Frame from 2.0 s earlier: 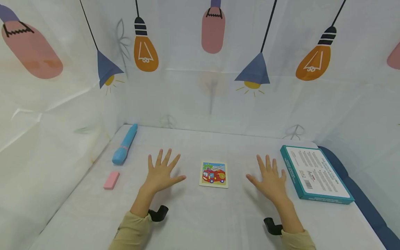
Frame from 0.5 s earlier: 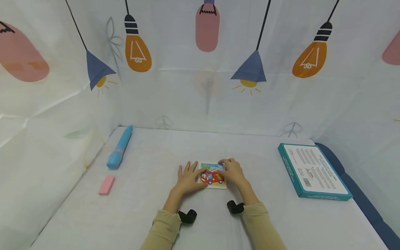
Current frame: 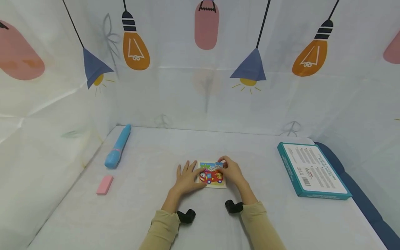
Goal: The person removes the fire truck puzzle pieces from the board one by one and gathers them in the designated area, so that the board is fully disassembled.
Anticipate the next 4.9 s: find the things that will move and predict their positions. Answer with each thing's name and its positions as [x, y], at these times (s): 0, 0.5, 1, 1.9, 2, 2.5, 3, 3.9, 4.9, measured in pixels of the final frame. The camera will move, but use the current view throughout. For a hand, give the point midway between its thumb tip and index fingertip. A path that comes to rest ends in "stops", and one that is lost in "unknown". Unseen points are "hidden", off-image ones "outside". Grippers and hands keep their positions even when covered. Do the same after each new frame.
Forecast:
blue puzzle piece with white ladder and red tab: [220, 165] [227, 164] [236, 164] [257, 165] [259, 165] [265, 166] [270, 166] [271, 167] [271, 169]
right hand: [219, 167] [229, 164] [239, 165] [262, 166] [263, 166] [270, 166] [275, 168] [279, 168] [237, 163]

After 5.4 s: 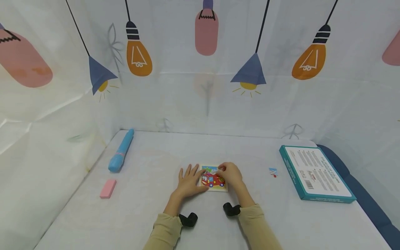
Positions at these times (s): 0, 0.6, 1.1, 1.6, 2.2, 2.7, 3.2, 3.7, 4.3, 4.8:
blue puzzle piece with green tab: [213, 169] [213, 169] [216, 165] [231, 164] [248, 165] [256, 167] [262, 169] stops
right hand: [218, 173] [216, 173] [220, 166] [235, 164] [252, 167] [261, 169] [269, 172] [270, 173] [254, 165] [234, 164]

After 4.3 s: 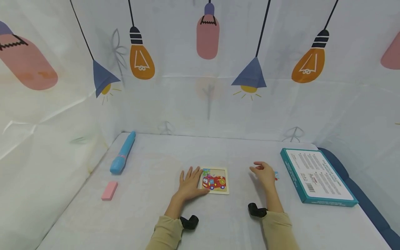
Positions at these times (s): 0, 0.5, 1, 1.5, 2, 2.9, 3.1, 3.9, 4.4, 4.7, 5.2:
blue and green tree corner puzzle piece: [206, 172] [206, 172] [206, 172] [206, 172] [207, 171] [218, 164] [225, 163] [242, 165] [251, 169] [253, 171] [256, 172]
right hand: [255, 167] [235, 166] [214, 173] [209, 177] [208, 173] [220, 165] [226, 165] [248, 165] [257, 170] [261, 172] [263, 173]

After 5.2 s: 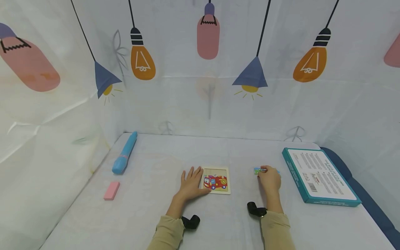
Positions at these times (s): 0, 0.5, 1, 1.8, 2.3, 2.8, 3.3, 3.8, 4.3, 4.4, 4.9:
red and yellow hose reel puzzle piece: [223, 181] [223, 181] [223, 181] [223, 181] [223, 180] [223, 178] [228, 173] [243, 172] [259, 175] [262, 177] [274, 183]
right hand: [264, 173] [257, 168] [242, 170] [226, 184] [226, 184] [226, 181] [232, 176] [247, 174] [267, 178] [270, 179] [282, 185]

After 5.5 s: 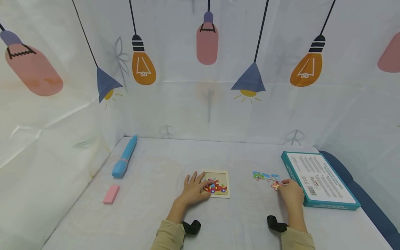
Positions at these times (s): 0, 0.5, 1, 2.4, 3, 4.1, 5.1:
red puzzle piece with blue window: [214, 185] [214, 185] [214, 185] [214, 184] [214, 183] [233, 177] [264, 186]
right hand: [285, 189] [284, 186] [260, 175] [217, 188] [217, 187] [236, 179] [270, 189]

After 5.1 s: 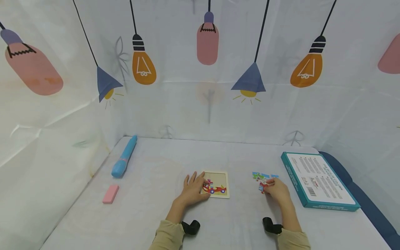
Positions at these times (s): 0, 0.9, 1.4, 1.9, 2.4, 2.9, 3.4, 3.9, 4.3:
red and white truck windshield puzzle piece: [207, 183] [207, 183] [207, 183] [207, 183] [207, 184] [207, 183] [207, 182] [214, 172] [228, 171]
left hand: [209, 193] [209, 189] [207, 187] stops
right hand: [269, 189] [263, 182] [237, 173] [216, 177] [208, 186] [208, 184] [208, 183] [215, 174] [230, 173]

